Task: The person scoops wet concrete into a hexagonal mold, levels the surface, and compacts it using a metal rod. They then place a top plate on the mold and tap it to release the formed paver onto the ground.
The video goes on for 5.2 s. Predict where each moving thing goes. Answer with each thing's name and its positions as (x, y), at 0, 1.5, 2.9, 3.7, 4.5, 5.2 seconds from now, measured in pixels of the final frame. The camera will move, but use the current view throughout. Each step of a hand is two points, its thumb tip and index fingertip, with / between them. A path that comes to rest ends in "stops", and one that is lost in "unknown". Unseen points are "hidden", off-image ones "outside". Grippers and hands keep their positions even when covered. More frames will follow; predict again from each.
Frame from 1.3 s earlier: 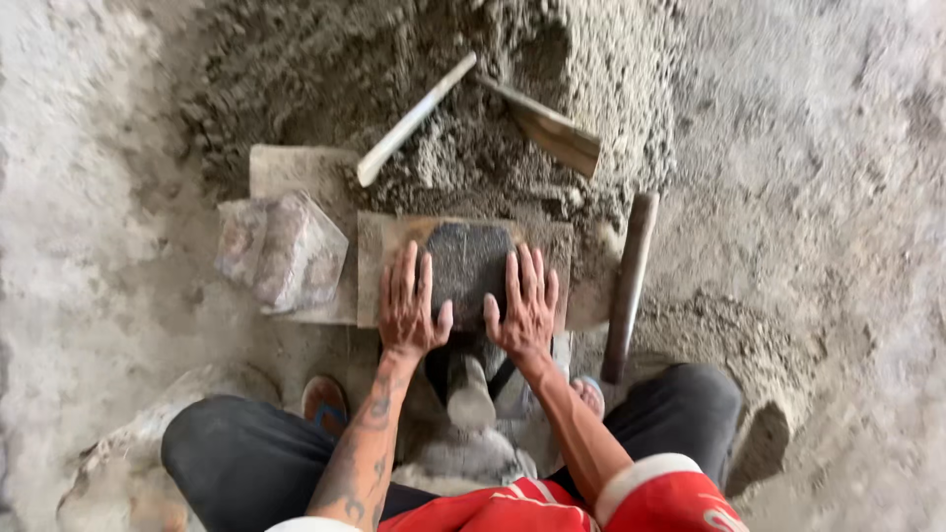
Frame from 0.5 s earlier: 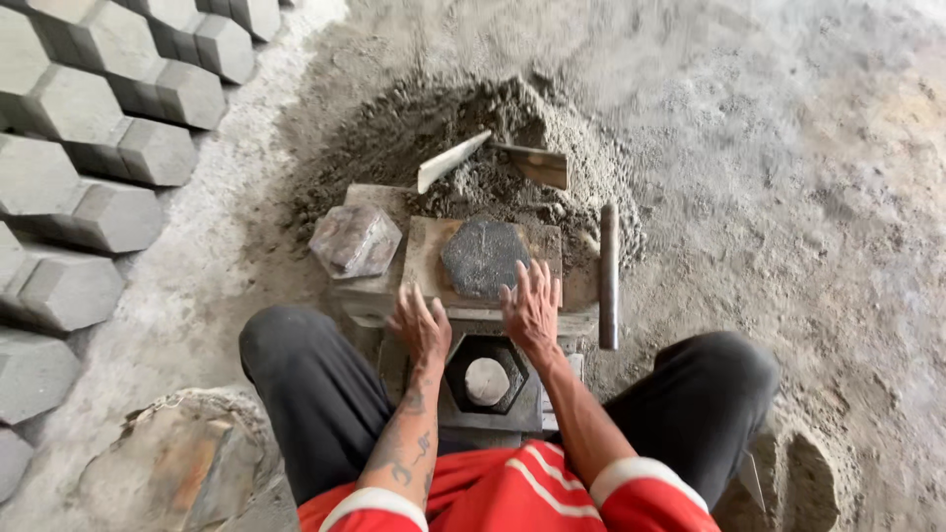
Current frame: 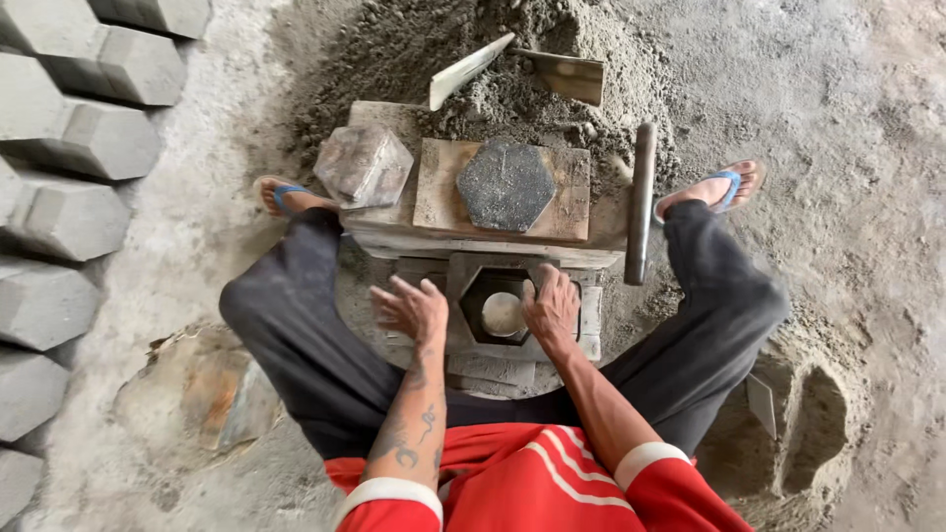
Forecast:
metal hexagonal mold with side handles: (501, 303) (500, 225) (510, 156) stops
left hand: (423, 285)/(391, 281) (388, 173)/(393, 203) (472, 130)/(463, 99) (432, 106)/(448, 77) (410, 137)/(395, 120) (467, 138)/(454, 103)
right hand: (526, 285)/(542, 268) (611, 207)/(600, 226) (518, 130)/(518, 104) (554, 121)/(575, 85) (567, 129)/(611, 111) (514, 184)/(551, 126)

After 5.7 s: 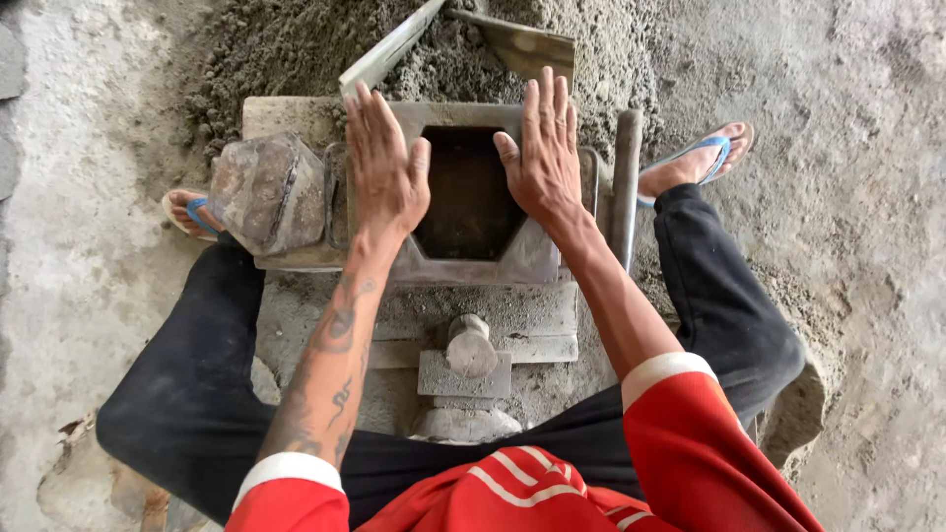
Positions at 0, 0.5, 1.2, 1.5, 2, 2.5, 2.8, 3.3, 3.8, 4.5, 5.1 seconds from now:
light wooden scraper board: (390, 47) (390, 47) (401, 21) (409, 29) outside (405, 11) outside (384, 2) (381, 90) (354, 171) (351, 171)
dark wooden scraper board: (517, 46) (517, 46) (511, 11) outside outside outside outside (551, 31) (532, 68) (529, 16) (437, 48)
left hand: (418, 141)/(372, 94) (417, 159)/(391, 111) (404, 60)/(390, 40) (391, 53)/(391, 43) outside (409, 28)/(415, 43) (414, 9)/(418, 20) (397, 69)/(403, 53) (400, 105)/(370, 100) (356, 180)/(347, 171) (347, 180)/(349, 177)
right hand: (499, 135)/(535, 81) (477, 149)/(476, 98) (529, 28)/(532, 9) (533, 41)/(526, 51) outside (509, 41)/(508, 34) (525, 36)/(530, 15) (548, 145)/(565, 55) (549, 106)/(550, 107) (564, 40)/(547, 41) (474, 84)/(466, 91)

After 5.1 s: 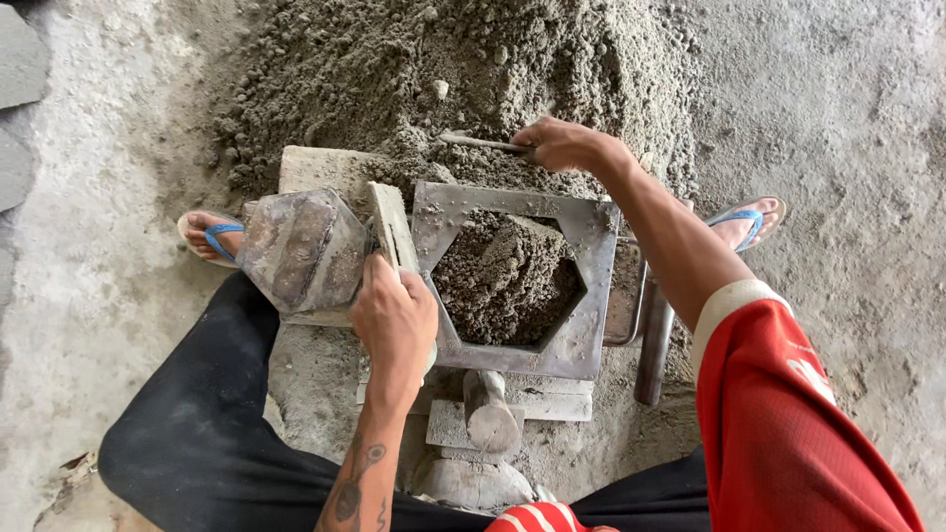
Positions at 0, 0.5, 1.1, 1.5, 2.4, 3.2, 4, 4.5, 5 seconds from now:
light wooden scraper board: (401, 266) (401, 271) (478, 211) (417, 272) (443, 274) (423, 248) (419, 237) (422, 235) (495, 255)
dark wooden scraper board: (503, 146) (511, 147) (578, 213) (520, 244) (579, 261) (714, 180) (529, 160) (565, 144) (565, 197)
left hand: (396, 274)/(395, 264) (396, 279)/(403, 284) (476, 233)/(464, 206) (422, 309)/(410, 279) (441, 323)/(446, 279) (422, 256)/(417, 244) (412, 249)/(415, 236) (422, 262)/(409, 229) (474, 289)/(487, 253)
right hand: (526, 162)/(516, 164) (559, 149)/(531, 157) (598, 260)/(589, 237) (563, 260)/(535, 248) (607, 314)/(595, 288) (737, 170)/(716, 154) (560, 163)/(542, 157) (603, 145)/(582, 140) (601, 243)/(587, 228)

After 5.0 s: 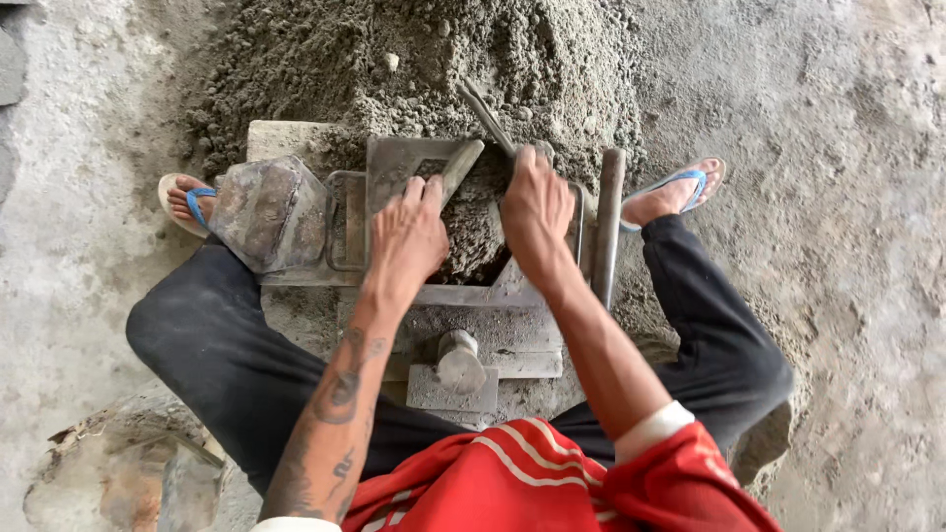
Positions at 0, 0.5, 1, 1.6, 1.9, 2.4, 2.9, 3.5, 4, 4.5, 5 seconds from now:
light wooden scraper board: (440, 188) (372, 218) (433, 159) (373, 209) (369, 205) (367, 207) (366, 199) (369, 202) (382, 200) (432, 203) (457, 185)
dark wooden scraper board: (503, 137) (513, 172) (526, 267) (505, 163) (579, 115) (591, 136) (469, 123) (522, 113) (474, 160) (479, 212) (487, 257)
left hand: (423, 218)/(434, 188) (381, 220)/(372, 207) (424, 165)/(437, 156) (377, 221)/(369, 203) (369, 200)/(356, 179) (362, 191)/(360, 190) (363, 188)/(365, 181) (368, 197)/(359, 181) (385, 228)/(391, 210) (442, 216)/(435, 205) (437, 198)/(456, 184)
right hand: (537, 176)/(525, 167) (536, 212)/(530, 184) (560, 261)/(555, 273) (537, 187)/(531, 183) (596, 144)/(592, 123) (611, 123)/(601, 115) (479, 117)/(467, 115) (551, 111)/(534, 101) (520, 179)/(496, 170) (499, 271)/(488, 242) (510, 248)/(512, 245)

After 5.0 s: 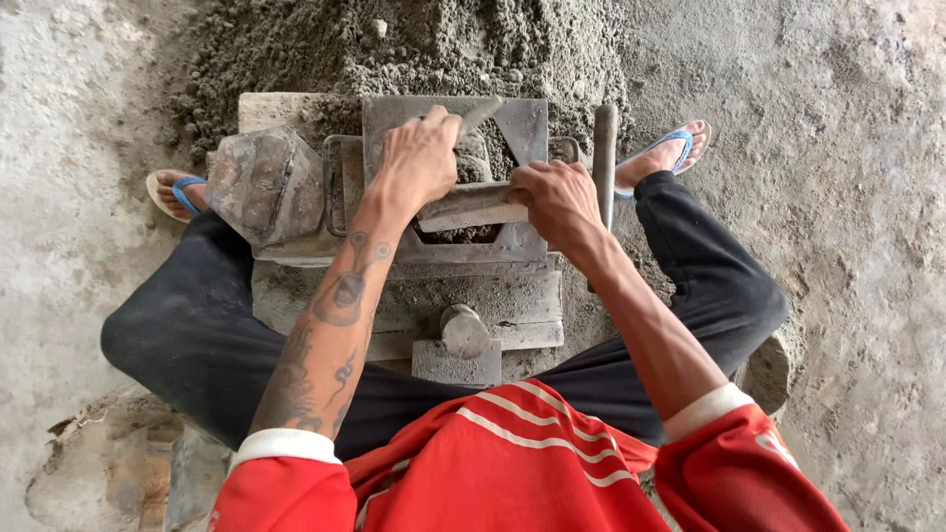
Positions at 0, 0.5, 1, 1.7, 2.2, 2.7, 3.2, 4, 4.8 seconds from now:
light wooden scraper board: (455, 132) (372, 163) (438, 144) (350, 155) (370, 179) (373, 178) (370, 179) (367, 185) (381, 6)
dark wooden scraper board: (488, 204) (467, 128) (478, 165) (502, 134) (461, 99) (504, 71) (487, 64) (506, 98) (551, 38)
left hand: (436, 144)/(453, 132) (374, 179)/(360, 156) (448, 163)/(432, 139) (347, 146)/(339, 128) (363, 163)/(350, 147) (366, 165)/(357, 151) (367, 164)/(355, 150) (365, 170)/(347, 151) (369, 0)/outside
right hand: (510, 193)/(512, 190) (520, 137)/(492, 137) (504, 224)/(490, 210) (545, 130)/(537, 143) (503, 82)/(499, 107) (525, 71)/(531, 95) (526, 60)/(519, 81) (547, 108)/(527, 118) (596, 20)/(587, 52)

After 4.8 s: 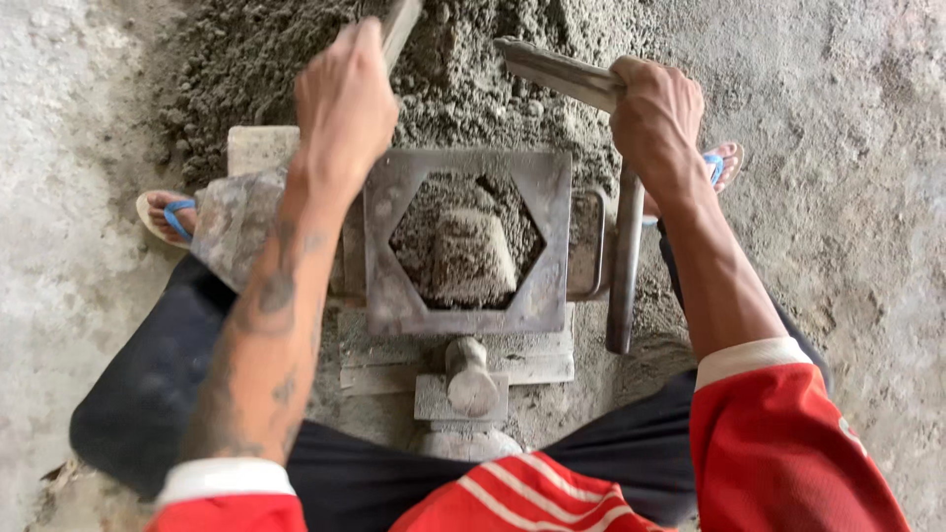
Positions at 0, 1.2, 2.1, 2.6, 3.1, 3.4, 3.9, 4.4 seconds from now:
light wooden scraper board: (384, 52) (411, 58) (388, 88) stops
dark wooden scraper board: (576, 80) (540, 64) hidden hidden (546, 85) stops
hexagonal top plate with rusty handle: outside outside outside (160, 522) (85, 530) (461, 270) (476, 244) (473, 245)
left hand: (369, 56)/(375, 46) (403, 73)/(391, 61) outside outside outside (457, 300)/(452, 255) (480, 269)/(477, 220) (469, 243)/(459, 239)
right hand: (632, 71)/(620, 107) (557, 83)/(567, 61) outside (196, 499)/(144, 503) (103, 521)/(66, 526) (508, 227)/(513, 247) (528, 204)/(529, 234) (521, 221)/(520, 242)

